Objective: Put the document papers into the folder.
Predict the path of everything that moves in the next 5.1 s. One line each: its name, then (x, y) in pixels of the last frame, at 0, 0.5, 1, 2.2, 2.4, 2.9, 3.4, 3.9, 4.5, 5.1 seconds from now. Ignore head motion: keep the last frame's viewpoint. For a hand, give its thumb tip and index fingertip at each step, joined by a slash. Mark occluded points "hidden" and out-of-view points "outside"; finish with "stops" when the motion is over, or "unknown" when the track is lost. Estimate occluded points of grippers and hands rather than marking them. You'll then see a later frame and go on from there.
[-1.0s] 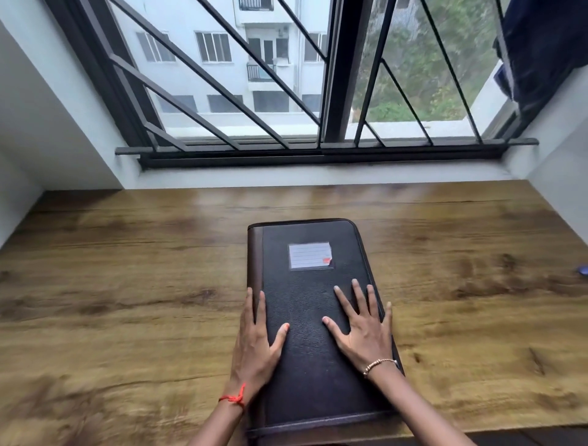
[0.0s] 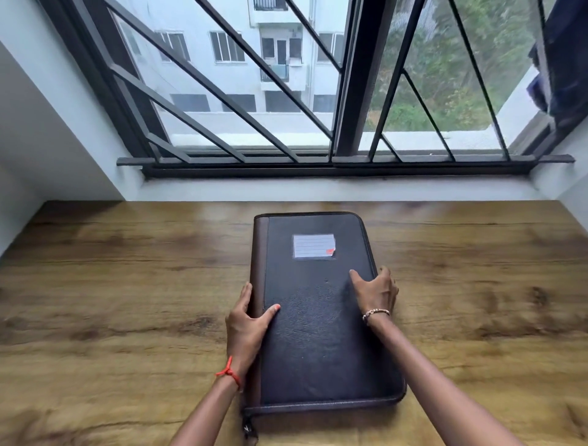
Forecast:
black and brown zip folder: (318, 302) (315, 291) stops
blue and silver stapler: outside outside outside outside outside outside outside (581, 305) (420, 293) (396, 308)
left hand: (278, 308)/(249, 284) (286, 293)/(259, 264) (286, 304)/(266, 281) (370, 344)/(354, 322) (428, 346)/(411, 318) (586, 357)/(561, 331) (578, 361)/(558, 336) (557, 354)/(536, 336) (396, 319)/(382, 300) (342, 352)/(331, 330)
right hand: (351, 271)/(380, 271) (339, 271)/(364, 254) (336, 305)/(349, 291) (378, 348)/(374, 324) (448, 344)/(441, 327) outside outside outside (429, 309)/(427, 279) (398, 318)/(402, 303)

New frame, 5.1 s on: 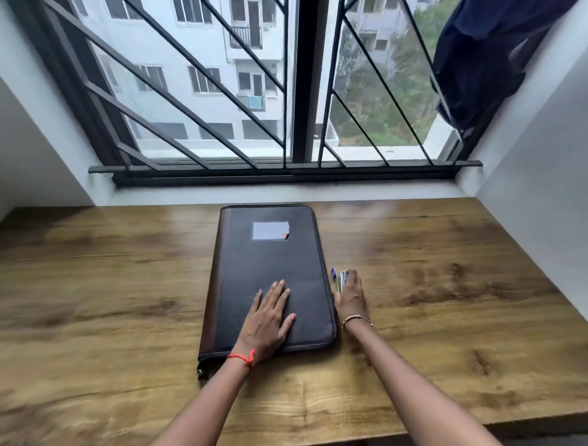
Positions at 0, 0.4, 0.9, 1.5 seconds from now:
left hand: (293, 317)/(285, 304) (293, 318)/(286, 304) (294, 316)/(287, 293) (289, 383)/(277, 338)
right hand: (342, 289)/(346, 277) (339, 297)/(350, 275) (342, 324)/(350, 307) (330, 357)/(343, 336)

